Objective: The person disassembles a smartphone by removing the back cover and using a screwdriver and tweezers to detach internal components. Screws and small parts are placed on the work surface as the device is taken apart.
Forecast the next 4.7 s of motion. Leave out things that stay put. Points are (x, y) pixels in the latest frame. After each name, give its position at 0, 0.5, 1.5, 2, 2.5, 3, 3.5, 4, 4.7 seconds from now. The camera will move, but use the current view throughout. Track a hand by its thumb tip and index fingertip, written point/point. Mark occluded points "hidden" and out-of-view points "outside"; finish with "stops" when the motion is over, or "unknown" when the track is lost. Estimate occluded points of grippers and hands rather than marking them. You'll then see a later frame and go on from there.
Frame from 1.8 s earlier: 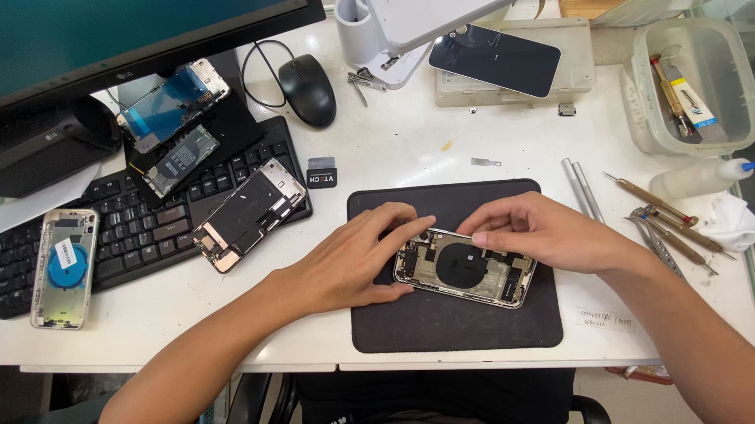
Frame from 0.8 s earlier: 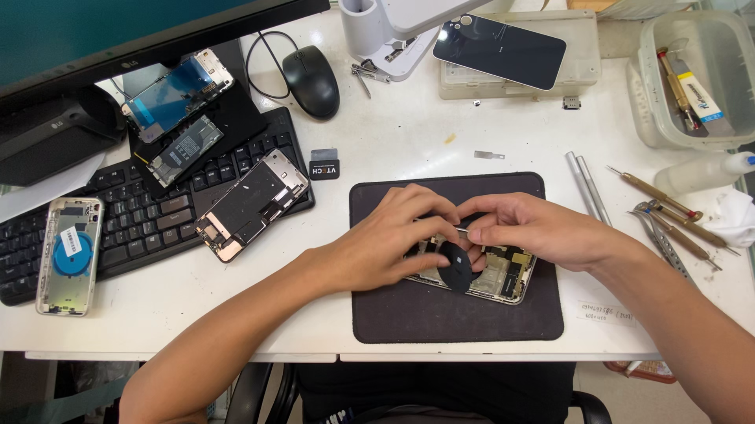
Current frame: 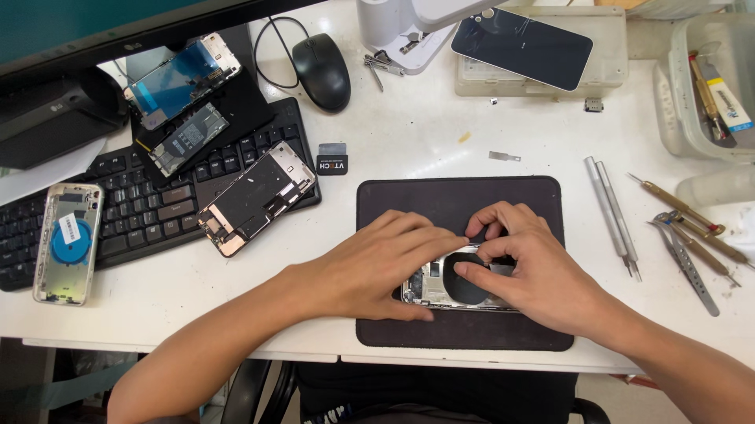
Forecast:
round black and copper charging coil: (467, 278) (465, 277) (483, 251) (466, 287) (474, 296) (467, 301) (479, 308) (465, 299) (515, 163)
left hand: (426, 323)/(462, 241) (423, 320)/(465, 239) (439, 323)/(461, 232) (432, 290)/(445, 285) (432, 296)/(422, 299) (457, 296)/(475, 292) (417, 335)/(407, 278) (444, 269)/(444, 291) (424, 209)/(428, 184)
right hand: (453, 273)/(475, 280) (453, 277)/(477, 284) (491, 269)/(494, 255) (497, 293)/(484, 290) (506, 314)/(498, 313) (503, 311)/(492, 312) (510, 322)/(507, 328) (493, 313)/(489, 321) (533, 170)/(541, 145)

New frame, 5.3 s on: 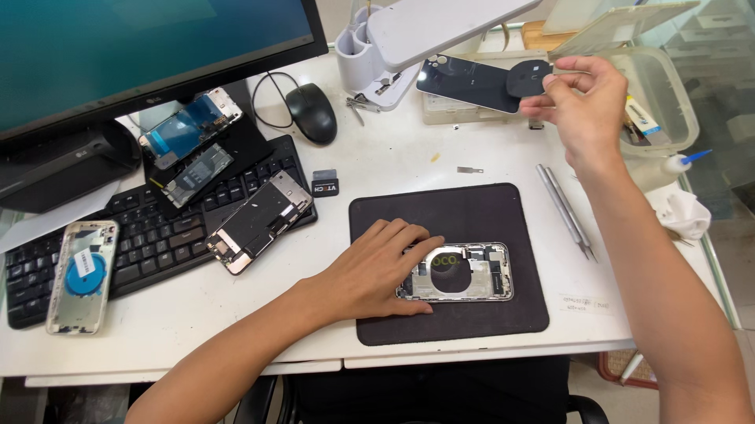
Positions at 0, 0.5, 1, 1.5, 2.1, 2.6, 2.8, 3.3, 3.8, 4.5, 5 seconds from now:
open silver phone chassis: (454, 272) (428, 259) (442, 263) (442, 266) (447, 265) (445, 267) (447, 269) (440, 273) stops
gold precision screwdriver: (639, 243) (639, 243) (639, 243) (639, 243) (637, 234) (636, 227) (641, 238) (734, 248) (570, 225) (513, 239) (509, 241)
left hand: (425, 316)/(440, 239) (398, 297)/(420, 212) (412, 309)/(424, 234) (410, 312)/(428, 243) (414, 306)/(432, 238) (413, 312)/(431, 241) (416, 313)/(434, 243) (415, 315)/(439, 256) (415, 319)/(453, 262) (414, 325)/(442, 252) (416, 322)/(442, 247)
right hand: (552, 79)/(560, 64) (508, 153)/(511, 125) (508, 274)/(497, 216) (650, 240)/(651, 218) (638, 236)/(640, 219) (654, 229)/(650, 211) (653, 235)/(650, 217) (717, 267)/(715, 265) (555, 233)/(583, 178) (493, 253)/(516, 207) (493, 258)/(513, 209)

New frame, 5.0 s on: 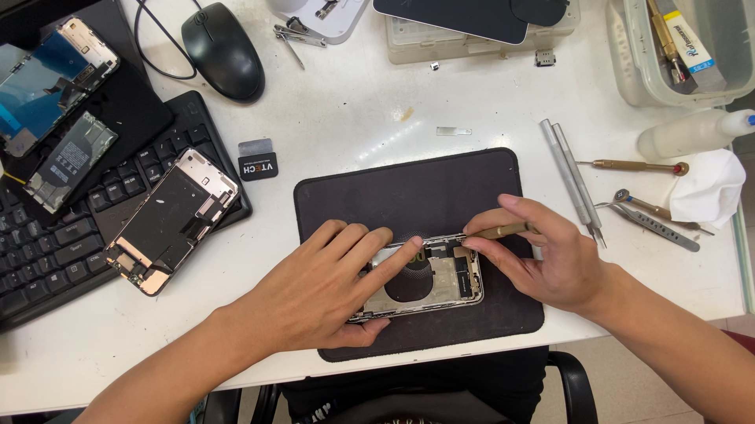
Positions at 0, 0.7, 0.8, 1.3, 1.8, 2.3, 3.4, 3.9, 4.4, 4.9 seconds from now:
open silver phone chassis: (414, 278) (431, 266) (431, 260) (424, 259) (423, 257) (422, 259) (418, 262) (415, 263) (417, 268) (413, 270)
gold precision screwdriver: (498, 232) (534, 273) (538, 287) (434, 323) (425, 322) hidden hidden hidden (428, 311) (431, 285)
left hand: (384, 330)/(413, 242) (378, 254)/(390, 219) (390, 287)/(385, 267) (385, 321)/(395, 291) (386, 319)/(389, 291) (388, 314)/(391, 290) (381, 315)/(388, 292) (391, 333)/(398, 296) (390, 297)/(391, 283) (332, 203)/(329, 192)
right hand: (477, 247)/(506, 198) (508, 275)/(546, 208) (509, 282)/(558, 222) (426, 323)/(442, 280) (418, 327)/(431, 283) (439, 337)/(421, 326) (419, 351)/(377, 309) (431, 343)/(385, 306) (438, 296)/(423, 243) (444, 268)/(438, 215)

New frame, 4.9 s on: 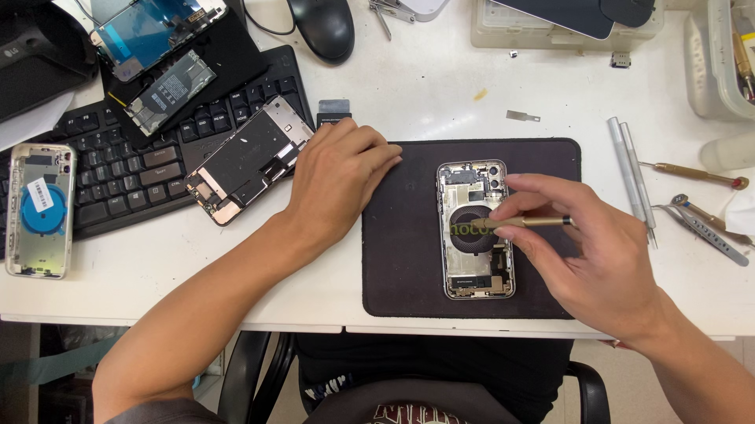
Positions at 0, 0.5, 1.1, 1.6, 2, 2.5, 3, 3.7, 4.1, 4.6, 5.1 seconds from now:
gold precision screwdriver: (523, 223) (498, 280) (484, 274) hidden hidden hidden hidden (505, 263) (511, 234) (527, 209) (507, 280)
left hand: (398, 162)/(396, 152) (427, 278)/(442, 248) (431, 276)/(442, 255) (435, 277)/(440, 254) (435, 275)/(439, 254) (432, 270)/(433, 253) (432, 271)/(438, 252) (439, 281)/(449, 258) (424, 221)/(424, 210) (395, 173)/(390, 167) (427, 265)/(436, 250)
right hand: (505, 233)/(513, 178) (488, 296)/(498, 252) (471, 296)/(477, 258) (465, 316)/(459, 298) (484, 312)/(465, 304) (480, 327)/(430, 289) (473, 313)/(434, 266) (495, 278)/(491, 227) (496, 246)/(500, 198) (514, 217)/(523, 170) (490, 290)/(493, 262)

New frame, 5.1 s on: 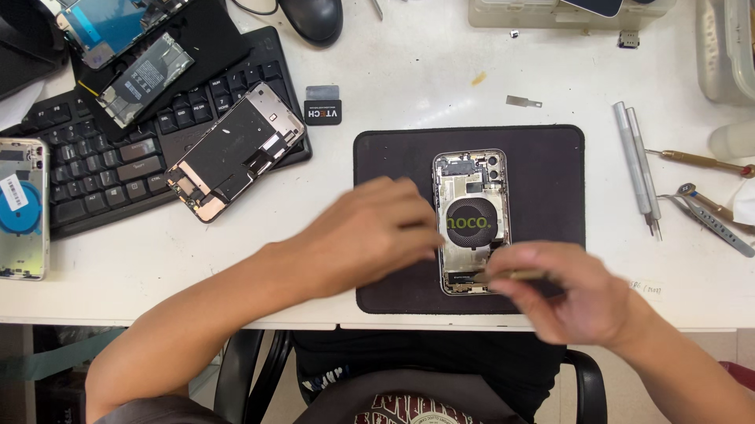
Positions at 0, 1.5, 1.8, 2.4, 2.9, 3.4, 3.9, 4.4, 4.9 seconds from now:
gold precision screwdriver: (507, 276) hidden hidden (516, 244) (543, 215) (540, 219) (482, 290) hidden hidden
left hand: (424, 260)/(433, 244) (428, 280)/(435, 267) (428, 281)/(435, 266) (444, 267)/(444, 253) (403, 183)/(399, 174) (398, 157)/(403, 143) (431, 269)/(435, 255) (432, 272)/(435, 257) (415, 268)/(430, 253)
right hand: (489, 284)/(493, 257) (473, 331)/(425, 287) (490, 312)/(438, 266) (506, 259)/(513, 204) (521, 222)/(544, 170) (527, 229)/(556, 175) (475, 305)/(478, 272) (468, 320)/(463, 301) (472, 328)/(445, 299)

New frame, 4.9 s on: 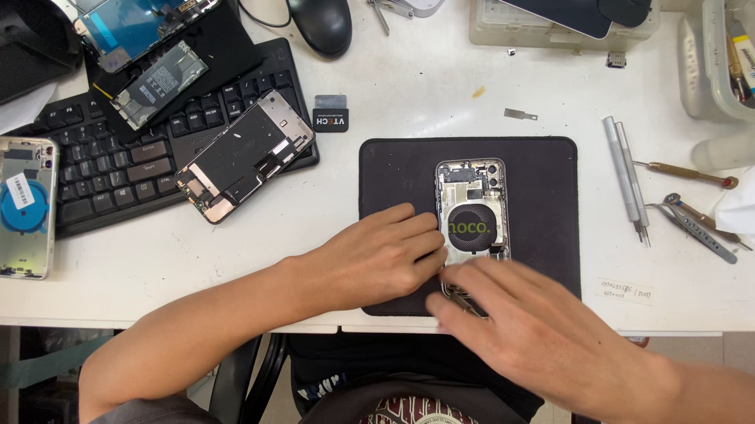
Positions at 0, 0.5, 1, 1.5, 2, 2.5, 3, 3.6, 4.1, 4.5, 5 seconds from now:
gold precision screwdriver: hidden hidden hidden (525, 250) (521, 229) (543, 222) (556, 226) (557, 226) (540, 270) (484, 291) (479, 290)
left hand: (416, 268)/(431, 253) (419, 270)/(435, 250) (427, 273)/(437, 252) (438, 282)/(453, 255) (426, 248)/(429, 240) (384, 186)/(382, 181) (383, 194)/(387, 173) (384, 193)/(387, 179) (410, 215)/(410, 202) (431, 287)/(444, 253) (433, 286)/(443, 256)
right hand: (471, 326)/(446, 297) (473, 329)/(444, 293) (480, 321)/(439, 279) (517, 263)/(523, 214) (515, 240)/(528, 192) (533, 232)/(550, 185) (549, 232)/(587, 179) (550, 232)/(588, 176) (520, 270)/(532, 242) (480, 299)/(492, 273) (470, 300)/(485, 273)

